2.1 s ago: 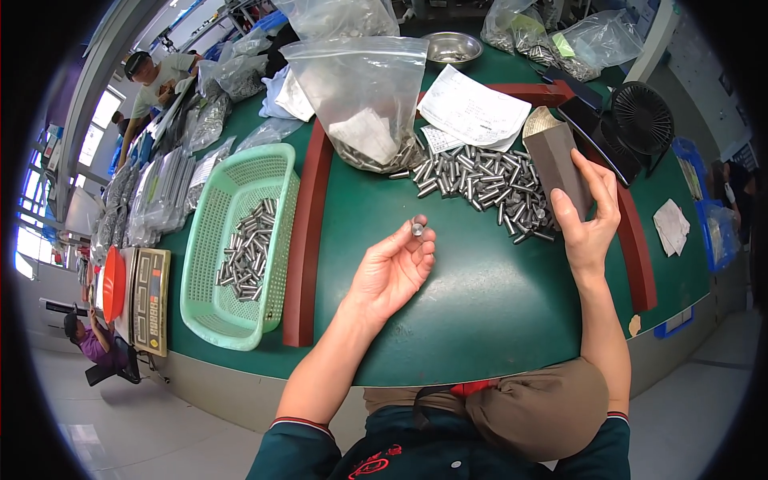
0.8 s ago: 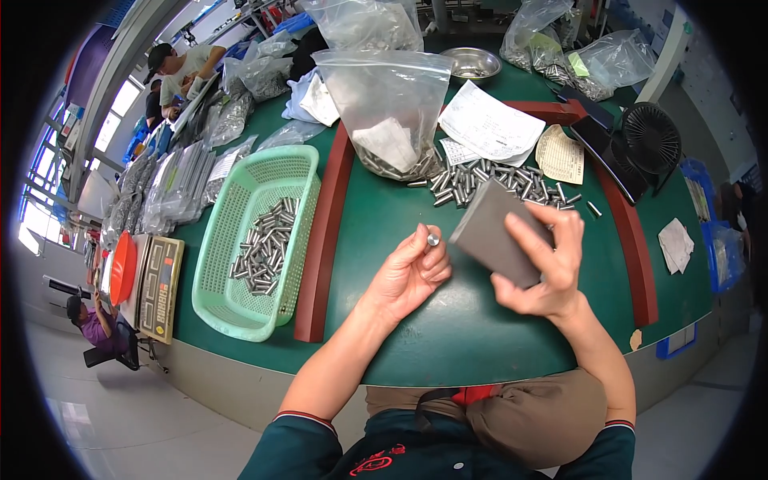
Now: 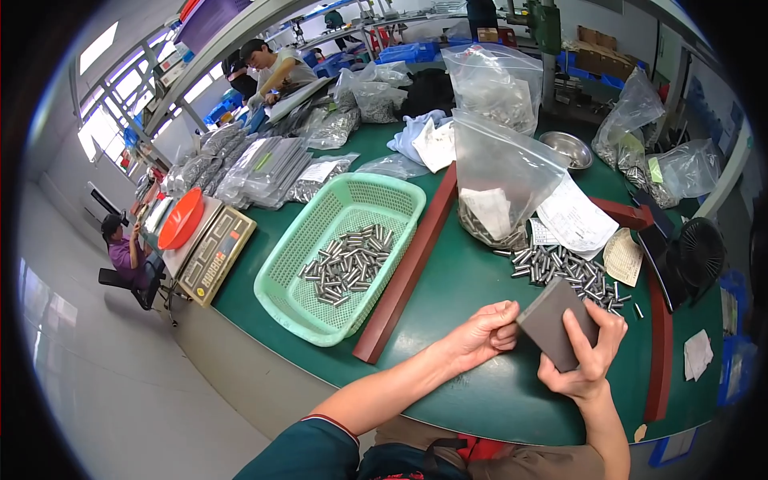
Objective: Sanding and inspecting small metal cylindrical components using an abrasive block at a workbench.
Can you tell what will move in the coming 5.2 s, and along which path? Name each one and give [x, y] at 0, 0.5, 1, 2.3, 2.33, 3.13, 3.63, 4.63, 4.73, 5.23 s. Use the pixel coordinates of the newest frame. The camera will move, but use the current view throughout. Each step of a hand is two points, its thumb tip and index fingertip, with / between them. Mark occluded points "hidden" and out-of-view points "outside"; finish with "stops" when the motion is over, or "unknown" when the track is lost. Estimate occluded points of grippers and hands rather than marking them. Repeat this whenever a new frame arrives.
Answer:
dark gray sanding block: [558, 324] [577, 313] [545, 335] [571, 313] [572, 317] [563, 319] [570, 311] [564, 308] [555, 327] [527, 337]
small steel pin: [516, 317] [524, 325] hidden [544, 342] [545, 339] [530, 319] [512, 296] [514, 307] stops
left hand: [514, 299]/[507, 317] [515, 308]/[507, 321] [517, 308]/[525, 310] [531, 334]/[530, 336] [532, 332]/[533, 334] [524, 321]/[530, 313] [500, 299]/[503, 289] [505, 309]/[513, 303] [511, 306]/[520, 300] [488, 309]/[495, 303]
right hand: [538, 364]/[554, 323] [560, 345]/[583, 301] [543, 365]/[557, 322] [556, 352]/[573, 303] [557, 355]/[575, 305] [558, 355]/[570, 305] [559, 337]/[576, 296] [548, 343]/[573, 297] [536, 368]/[558, 321] [511, 358]/[539, 315]

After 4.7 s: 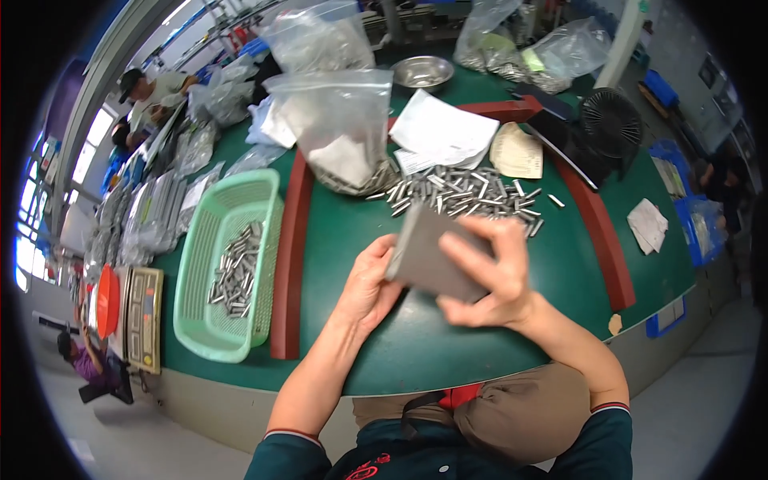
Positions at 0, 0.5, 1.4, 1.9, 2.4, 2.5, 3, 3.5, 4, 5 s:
dark gray sanding block: [439, 253] [410, 275] [477, 209] [412, 277] [422, 254] [408, 270] [455, 212] [454, 223] [451, 219] [451, 216]
small steel pin: [389, 249] [394, 248] [404, 246] hidden hidden hidden [399, 259] [399, 259] [385, 251] [389, 264]
left hand: [392, 248]/[402, 238] [367, 262]/[375, 252] [389, 249]/[396, 239] [388, 256]/[398, 243] [389, 262]/[403, 252] [393, 256]/[404, 248] [385, 251]/[396, 266] [380, 259]/[393, 247] [368, 245]/[386, 254] [376, 252]/[390, 276]
right hand: [443, 302]/[435, 246] [409, 303]/[407, 248] [464, 244]/[481, 192] [426, 303]/[413, 255] [425, 293]/[418, 244] [420, 292]/[412, 242] [448, 247]/[460, 193] [443, 275]/[440, 220] [449, 257]/[457, 199] [446, 254]/[454, 198]

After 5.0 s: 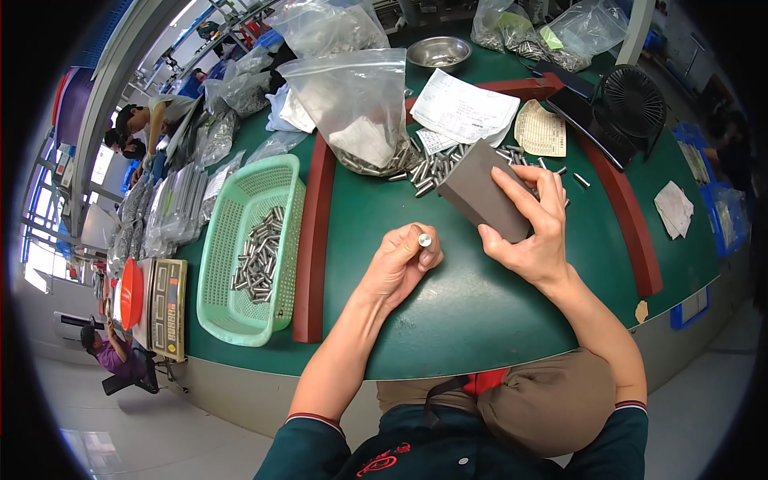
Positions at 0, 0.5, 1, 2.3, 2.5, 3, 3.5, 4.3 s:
dark gray sanding block: [487, 192] [455, 237] [480, 207] [520, 177] [525, 176] [533, 173] [531, 172] [546, 159]
small steel pin: [424, 240] [424, 236] [424, 233] [431, 253] [431, 253] [431, 253] [451, 239] hidden
left hand: [411, 227]/[424, 252] [426, 234]/[441, 240] [414, 228]/[424, 231] [404, 256]/[416, 234] [394, 249]/[403, 229] [427, 260]/[422, 242] [455, 252]/[447, 234] [271, 237]/[250, 227]
right hand: [482, 232]/[490, 173] [465, 266]/[457, 215] [481, 256]/[478, 194] [518, 205]/[528, 154] [526, 200]/[535, 149] [528, 193]/[538, 149] [525, 196]/[535, 151] [536, 181]/[555, 138]

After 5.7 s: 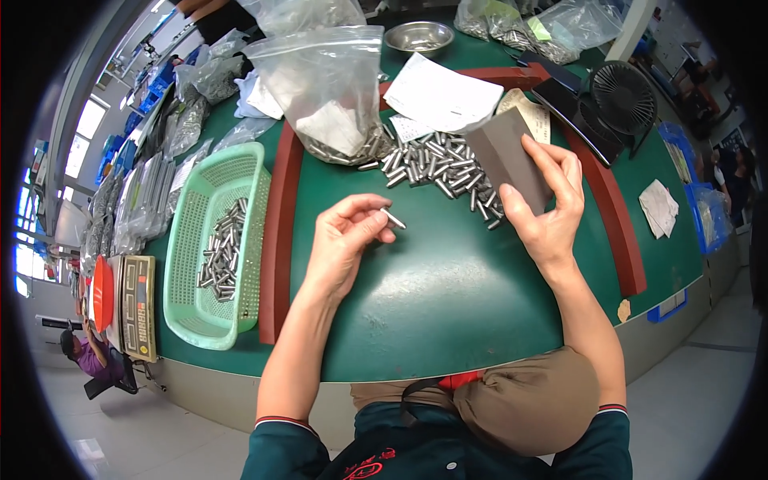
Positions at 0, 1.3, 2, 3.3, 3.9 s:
dark gray sanding block: [510, 162] [439, 241] [448, 227] [471, 203] [446, 222]
left hand: [384, 215]/[387, 203] [388, 232]/[391, 218] stops
right hand: [501, 192]/[521, 141] [456, 270]/[437, 214] [459, 278]/[434, 222] [476, 246]/[472, 181] [454, 274]/[435, 216]

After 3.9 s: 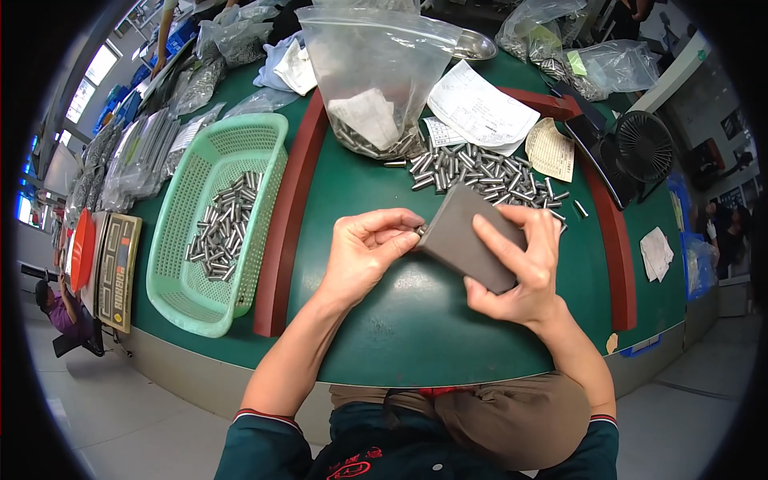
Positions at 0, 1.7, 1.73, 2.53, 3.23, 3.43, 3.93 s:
dark gray sanding block: [473, 238] [473, 247] [472, 249] [461, 261] [452, 271] [452, 272] [483, 241]
small steel pin: [421, 230] [418, 262] [420, 262] [421, 257] [423, 260] stops
left hand: [411, 237]/[415, 221] [403, 260]/[408, 249] [405, 261]/[409, 250] [411, 263]/[413, 256] stops
right hand: [469, 289]/[466, 231] [483, 283]/[476, 222] [480, 288]/[471, 228] [470, 299]/[454, 245] [465, 305]/[448, 251] [466, 305]/[449, 251] [488, 280]/[482, 221]

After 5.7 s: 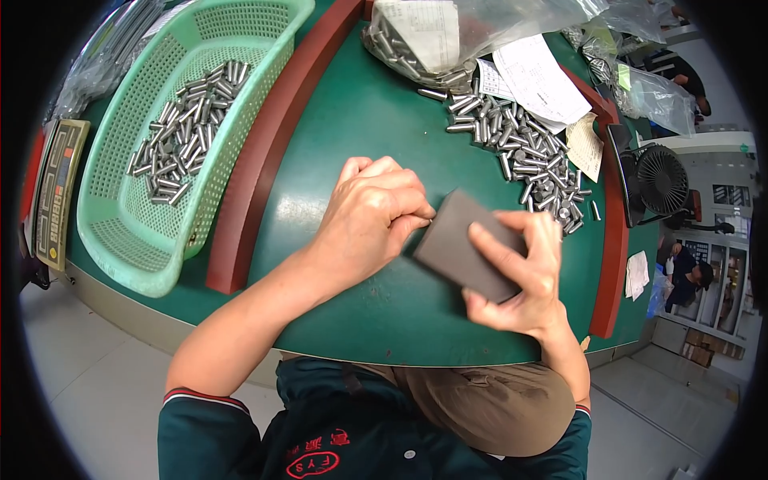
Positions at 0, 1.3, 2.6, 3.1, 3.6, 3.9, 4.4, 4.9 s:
dark gray sanding block: [470, 247] [473, 247] [513, 214] [488, 231] [486, 242] [529, 209] [556, 202] [550, 195]
small steel pin: [430, 222] hidden [438, 231] [432, 228] [428, 229] [432, 232] [415, 171] [397, 154]
left hand: [416, 223]/[416, 218] [413, 227]/[418, 220] [413, 228]/[416, 224] [409, 227]/[413, 225] [402, 227]/[408, 226] [404, 229]/[416, 223] [392, 181]/[395, 158] [379, 157]/[399, 151]
right hand: [475, 284]/[476, 223] [479, 286]/[477, 224] [509, 255]/[525, 191] [485, 278]/[492, 213] [488, 285]/[487, 221] [513, 250]/[540, 189] [534, 237]/[573, 186] [530, 230]/[565, 180]

